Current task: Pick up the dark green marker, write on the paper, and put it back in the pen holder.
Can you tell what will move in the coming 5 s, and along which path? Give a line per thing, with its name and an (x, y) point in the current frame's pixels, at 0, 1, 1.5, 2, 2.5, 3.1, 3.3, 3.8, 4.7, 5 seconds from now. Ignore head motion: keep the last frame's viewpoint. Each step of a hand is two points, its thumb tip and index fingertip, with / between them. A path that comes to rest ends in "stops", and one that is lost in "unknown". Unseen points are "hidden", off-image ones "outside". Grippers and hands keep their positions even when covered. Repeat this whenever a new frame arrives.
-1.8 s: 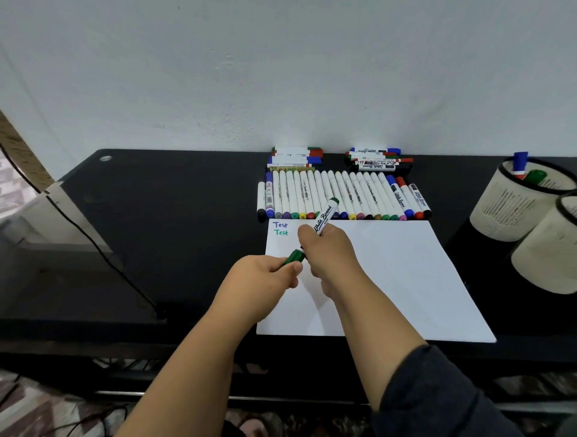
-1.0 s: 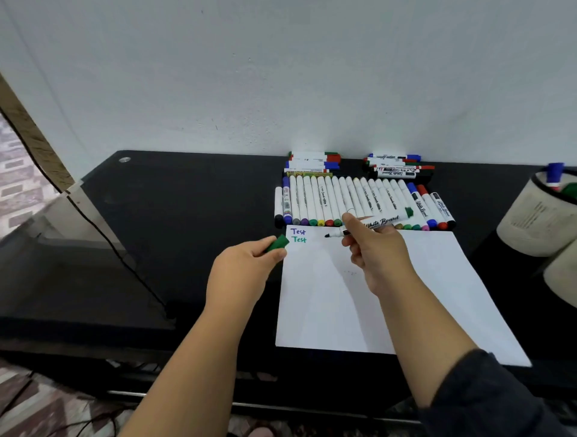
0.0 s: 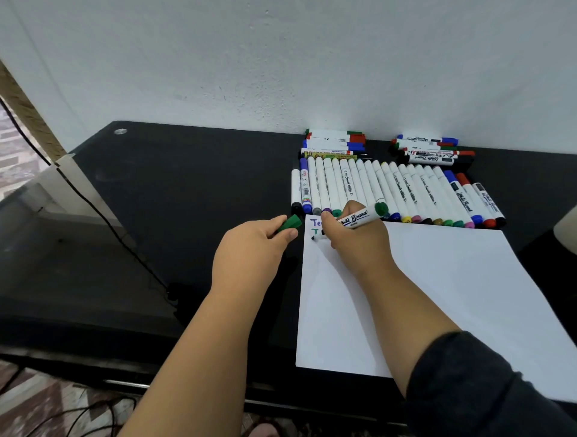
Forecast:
dark green whiteboard marker: (352, 221) (361, 220) (363, 219) (365, 219) (408, 209) (413, 232) (415, 231) (404, 235) (575, 181) outside
green marker cap: (290, 223) (289, 223) (289, 224) (291, 227) (323, 237) (356, 252) (361, 251) (353, 255) (548, 184) outside
left hand: (290, 221)/(279, 204) (289, 224)/(281, 207) (290, 223)/(282, 207) (292, 226)/(284, 209) (329, 240)/(324, 226) (363, 257)/(366, 239) (368, 254)/(372, 242) (360, 256)/(363, 250) (538, 182)/(494, 160) (476, 239)/(434, 194)
right hand: (326, 209)/(341, 226) (338, 216)/(354, 226) (344, 220)/(359, 227) (346, 219)/(362, 227) (375, 204)/(395, 207) (385, 204)/(393, 231) (394, 215)/(398, 227) (386, 219)/(379, 232) (571, 182)/(556, 162) outside

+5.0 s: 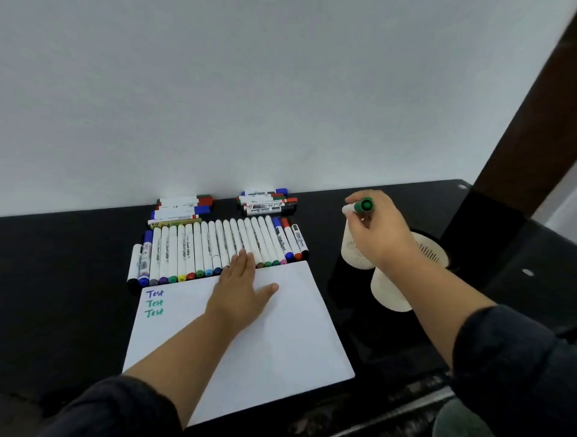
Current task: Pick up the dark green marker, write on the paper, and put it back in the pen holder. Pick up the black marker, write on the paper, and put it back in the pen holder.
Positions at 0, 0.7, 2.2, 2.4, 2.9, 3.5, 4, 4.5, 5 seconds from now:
dark green whiteboard marker: (358, 207) (362, 206) (384, 222) stops
green marker cap: (365, 205) (362, 199) (391, 221) (391, 221) (391, 221) (391, 221) (391, 221) (391, 221) hidden
black marker with white barrel: (269, 210) (269, 210) (269, 210) (269, 210) (263, 210) (259, 211) (228, 249) (196, 299) (181, 297)
black marker cap: hidden hidden hidden hidden hidden hidden (224, 283) (169, 336) (155, 335)
left hand: (274, 277)/(246, 246) (271, 278)/(248, 248) (244, 267)/(231, 236) (242, 267)/(231, 234) (244, 265)/(232, 233) (248, 268)/(234, 238) (232, 283)/(237, 289) (179, 334)/(180, 342) (160, 334)/(158, 364)
right hand: (349, 206)/(347, 198) (352, 207)/(364, 214) (280, 210)/(269, 200) (278, 205)/(265, 201) (274, 204)/(268, 199) (262, 215)/(260, 202) (219, 242)/(221, 250) (175, 292)/(175, 315) (165, 299)/(160, 313)

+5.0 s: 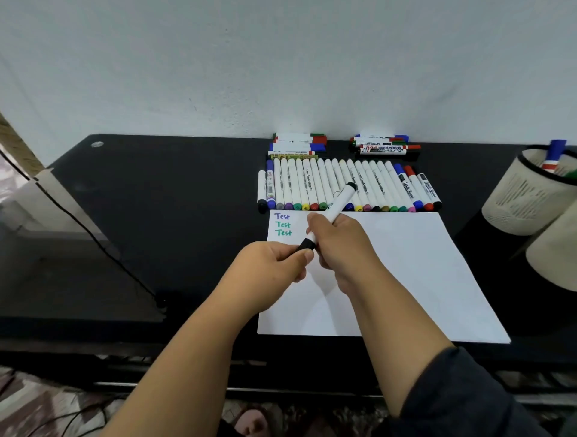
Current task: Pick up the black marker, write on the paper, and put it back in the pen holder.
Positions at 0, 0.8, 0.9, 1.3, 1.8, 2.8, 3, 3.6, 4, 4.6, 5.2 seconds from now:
black marker with white barrel: (328, 217) (309, 221) (307, 221) (342, 207) (322, 212) (312, 222) (314, 222) (316, 221) (318, 221) (337, 214) (330, 211)
black marker cap: (306, 246) (286, 250) (284, 251) (263, 242) (244, 227) (249, 229) (248, 229) (250, 230) (252, 232) (287, 238) (289, 232)
left hand: (309, 246)/(308, 273) (293, 249)/(289, 280) (288, 248)/(286, 279) (264, 245)/(269, 276) (250, 220)/(244, 208) (254, 223)/(248, 212) (253, 223)/(247, 212) (256, 224)/(250, 212) (257, 226)/(252, 214) (288, 240)/(292, 224) (291, 232)/(297, 235)
right hand: (310, 216)/(309, 228) (294, 222)/(289, 235) (293, 221)/(289, 234) (331, 211)/(326, 217) (298, 207)/(311, 221) (290, 218)/(302, 227) (293, 218)/(305, 226) (300, 221)/(312, 226) (301, 219)/(313, 227) (311, 211)/(329, 220) (312, 206)/(316, 215)

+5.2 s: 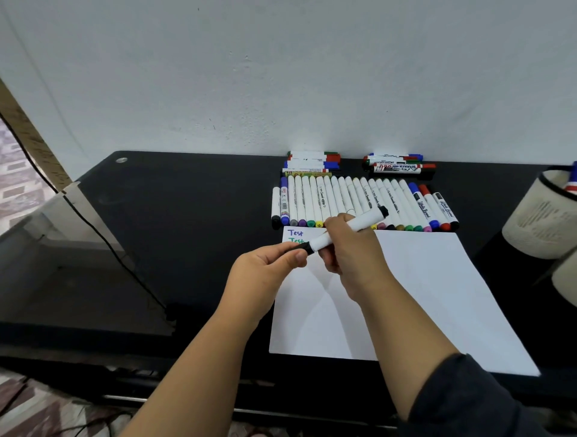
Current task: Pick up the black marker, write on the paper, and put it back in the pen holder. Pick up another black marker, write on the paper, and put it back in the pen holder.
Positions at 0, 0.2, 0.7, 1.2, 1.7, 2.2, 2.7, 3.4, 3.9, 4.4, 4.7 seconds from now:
black marker with white barrel: (344, 229) (346, 231) (363, 225) (445, 222) outside outside (567, 174) hidden hidden hidden hidden
black marker cap: (304, 249) (305, 249) (322, 241) (409, 227) outside outside hidden hidden hidden hidden hidden
left hand: (305, 249)/(311, 253) (305, 247)/(312, 252) (320, 237)/(328, 236) (405, 211)/(409, 221) (460, 215)/(423, 186) (422, 233)/(397, 201) (425, 230)/(395, 200) (390, 214)/(376, 187) (391, 213)/(379, 183) (389, 214)/(378, 186) (387, 214)/(375, 187)
right hand: (327, 224)/(330, 233) (330, 226)/(329, 232) (346, 206)/(337, 223) (432, 220)/(414, 198) outside/(576, 149) (574, 174)/outside (546, 178)/(561, 189) (420, 167)/(416, 159) (408, 168)/(398, 160) (416, 171)/(405, 167) (415, 168)/(412, 154)

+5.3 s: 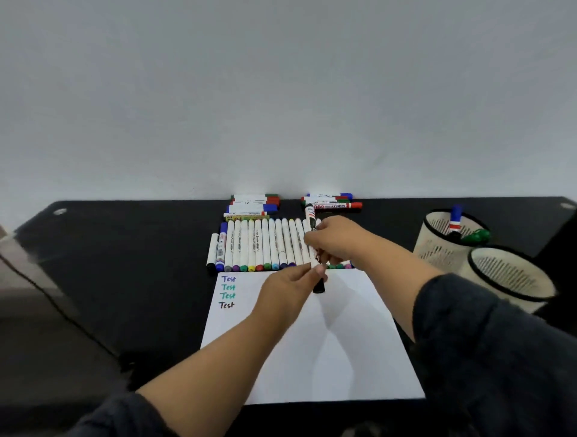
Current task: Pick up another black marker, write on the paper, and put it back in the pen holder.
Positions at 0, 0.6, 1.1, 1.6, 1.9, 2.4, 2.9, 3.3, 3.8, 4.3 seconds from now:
long black marker with printed barrel: (315, 245) (271, 276) (274, 293) (259, 289) (259, 290) (259, 290) (283, 271) (272, 281) (265, 289) (266, 289)
black marker cap: (318, 285) (242, 326) (238, 336) (228, 331) (223, 333) (215, 339) (188, 309) (186, 292) (190, 296) (191, 296)
left hand: (323, 264)/(331, 274) (251, 325)/(253, 344) (250, 336)/(245, 352) (234, 331)/(239, 343) (232, 329)/(232, 350) (221, 340)/(222, 357) (193, 307)/(190, 289) (192, 291)/(189, 278) (193, 294)/(190, 282) (194, 295)/(193, 283)
right hand: (305, 238)/(311, 245) (254, 263)/(257, 288) (253, 287)/(253, 301) (239, 286)/(238, 300) (242, 286)/(239, 301) (248, 289)/(243, 300) (245, 274)/(247, 282) (235, 283)/(245, 296) (228, 287)/(239, 300) (234, 294)/(244, 302)

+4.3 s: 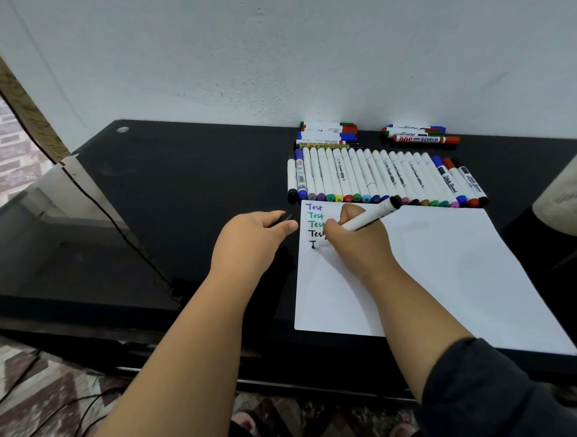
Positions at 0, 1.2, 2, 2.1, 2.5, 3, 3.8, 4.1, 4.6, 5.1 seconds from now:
long black marker with printed barrel: (360, 221) (370, 217) (394, 205) (387, 208) (380, 209) (378, 207) (376, 206) (387, 199) outside outside
black marker cap: (286, 217) (289, 221) (320, 232) (322, 234) (322, 231) (323, 230) (325, 227) (345, 219) outside outside
left hand: (293, 215)/(285, 204) (295, 219)/(286, 206) (330, 242)/(329, 223) (334, 241)/(334, 223) (332, 236)/(334, 216) (334, 235)/(338, 218) (333, 228)/(344, 221) (353, 222)/(365, 224) (495, 151)/(469, 138) (432, 193)/(412, 163)
right hand: (331, 220)/(350, 228) (346, 222)/(363, 225) (355, 205)/(380, 212) (350, 208)/(373, 215) (339, 199)/(363, 216) (350, 192)/(370, 213) (352, 190)/(355, 205) (389, 199)/(407, 171) outside outside

